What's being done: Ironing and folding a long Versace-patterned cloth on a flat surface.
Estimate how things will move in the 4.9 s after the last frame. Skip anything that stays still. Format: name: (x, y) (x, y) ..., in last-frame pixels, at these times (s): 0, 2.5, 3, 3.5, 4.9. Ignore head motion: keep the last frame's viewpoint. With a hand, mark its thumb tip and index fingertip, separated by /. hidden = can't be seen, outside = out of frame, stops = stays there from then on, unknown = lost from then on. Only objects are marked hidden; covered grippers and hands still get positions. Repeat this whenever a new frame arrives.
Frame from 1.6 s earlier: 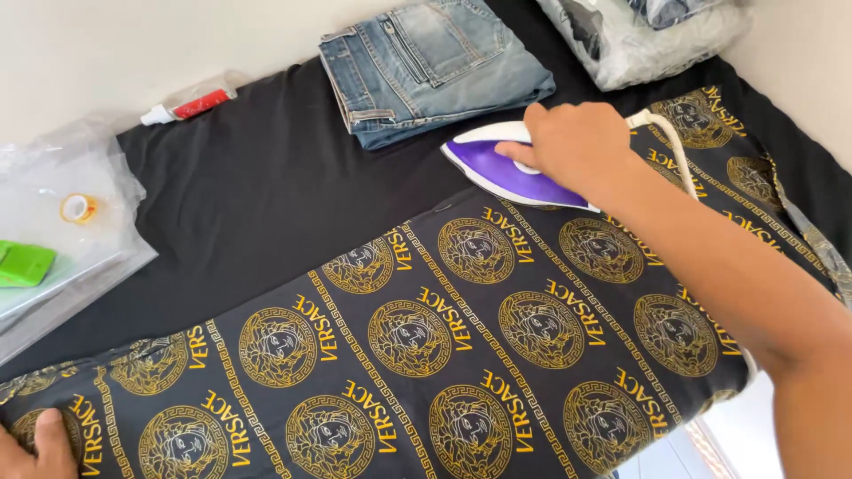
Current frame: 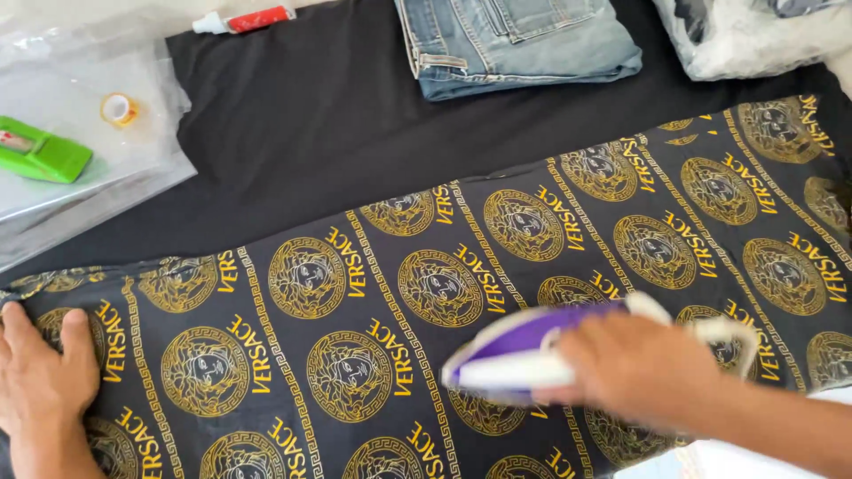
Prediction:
purple and white iron: (552, 353) (718, 258) (765, 189) (685, 186) (282, 343)
right hand: (542, 398)/(572, 345) (718, 234)/(786, 232) (758, 162)/(822, 162) (662, 179)/(708, 156) (270, 376)/(302, 315)

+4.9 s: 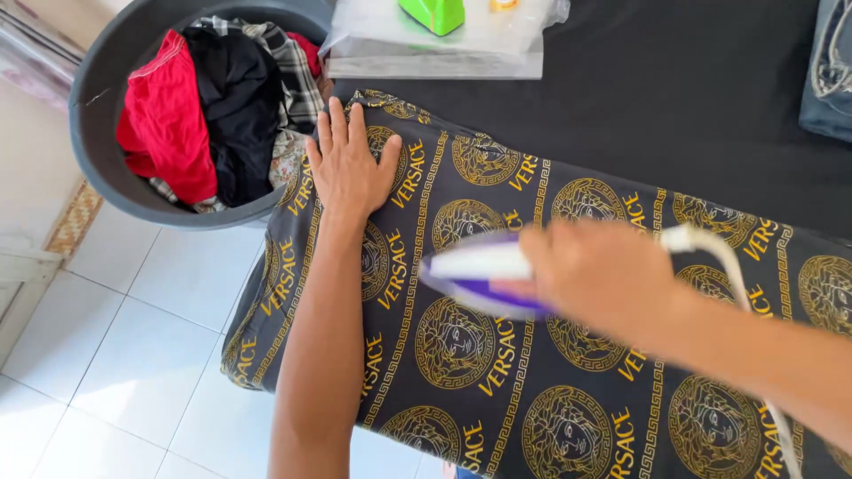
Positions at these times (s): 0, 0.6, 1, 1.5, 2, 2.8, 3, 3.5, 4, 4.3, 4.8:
purple and white iron: (522, 273) (504, 317) (457, 187) (411, 135) (387, 227) (370, 227) (424, 302) (663, 439) (511, 205) (488, 154) (795, 320)
left hand: (396, 140)/(352, 105) (387, 144)/(350, 103) (282, 102)/(296, 94) (296, 140)/(289, 149) (248, 135)/(277, 167) (299, 164)/(299, 179) (304, 162)/(299, 174) (298, 157)/(295, 169) (297, 157)/(295, 171) (293, 156)/(292, 170) (288, 157)/(285, 168)
right hand: (498, 292)/(553, 260) (489, 349)/(530, 299) (426, 183)/(475, 156) (374, 123)/(424, 103) (359, 222)/(402, 184) (346, 248)/(381, 203) (420, 343)/(440, 283) outside/(684, 459) (486, 209)/(535, 177) (450, 151)/(505, 130) (742, 305)/(794, 303)

